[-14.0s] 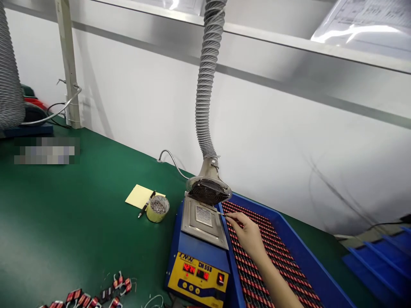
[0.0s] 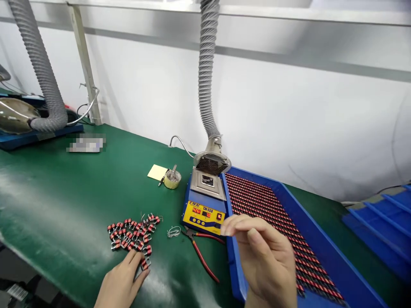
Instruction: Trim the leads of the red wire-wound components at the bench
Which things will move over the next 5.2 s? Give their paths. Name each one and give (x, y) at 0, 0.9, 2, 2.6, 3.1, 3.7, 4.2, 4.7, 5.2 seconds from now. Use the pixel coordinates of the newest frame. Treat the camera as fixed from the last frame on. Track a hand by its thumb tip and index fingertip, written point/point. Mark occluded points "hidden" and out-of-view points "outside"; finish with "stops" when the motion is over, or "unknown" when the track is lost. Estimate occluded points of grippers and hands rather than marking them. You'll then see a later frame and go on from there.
red wire-wound component: (145, 264) (211, 209) (219, 224) (218, 222) (211, 216) (202, 211) (200, 210) (205, 218) hidden
left hand: (144, 266)/(144, 267) (215, 202)/(223, 200) (226, 237)/(228, 203) (228, 233)/(229, 203) (222, 219)/(229, 205) (223, 212)/(219, 222) (221, 209)/(220, 219) (219, 217)/(223, 223) (218, 217)/(225, 223)
right hand: (245, 226)/(235, 227) (217, 205)/(211, 199) (232, 215)/(227, 225) (226, 215)/(222, 222) (227, 213)/(222, 223) (221, 215)/(219, 218) (222, 215)/(222, 224) (227, 223)/(221, 217) (228, 228)/(226, 218)

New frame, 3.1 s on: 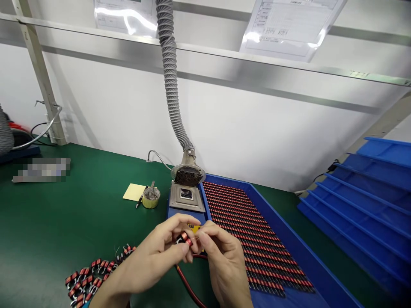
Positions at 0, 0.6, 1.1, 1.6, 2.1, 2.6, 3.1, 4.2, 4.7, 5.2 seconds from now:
red wire-wound component: (184, 240) (175, 235) (173, 234) (179, 243) hidden hidden hidden hidden hidden (177, 246)
left hand: (193, 242)/(200, 224) (194, 233)/(192, 246) (193, 230)/(193, 241) (192, 239)/(197, 244) (190, 240)/(197, 245) (189, 241)/(196, 247) (191, 243)/(198, 247) (191, 243)/(197, 250) (192, 245)/(198, 251) (199, 242)/(201, 252)
right hand: (199, 233)/(196, 245) (194, 236)/(193, 240) (196, 235)/(196, 246) (201, 243)/(194, 239) (202, 250)/(198, 239) (211, 238)/(208, 253) (211, 233)/(208, 262) (210, 233)/(210, 264) (204, 231)/(206, 263) (201, 243)/(199, 245)

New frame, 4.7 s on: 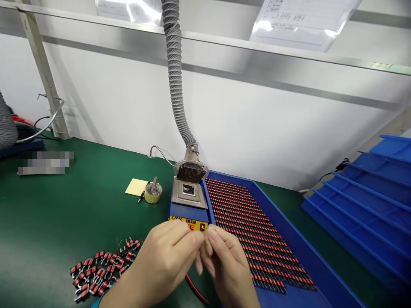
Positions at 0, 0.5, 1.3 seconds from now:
red wire-wound component: hidden (180, 243) (182, 226)
left hand: (196, 241)/(202, 248) (202, 239)/(204, 249) (194, 227)/(198, 220)
right hand: (209, 228)/(209, 260) (205, 240)/(203, 243) (189, 227)/(188, 218)

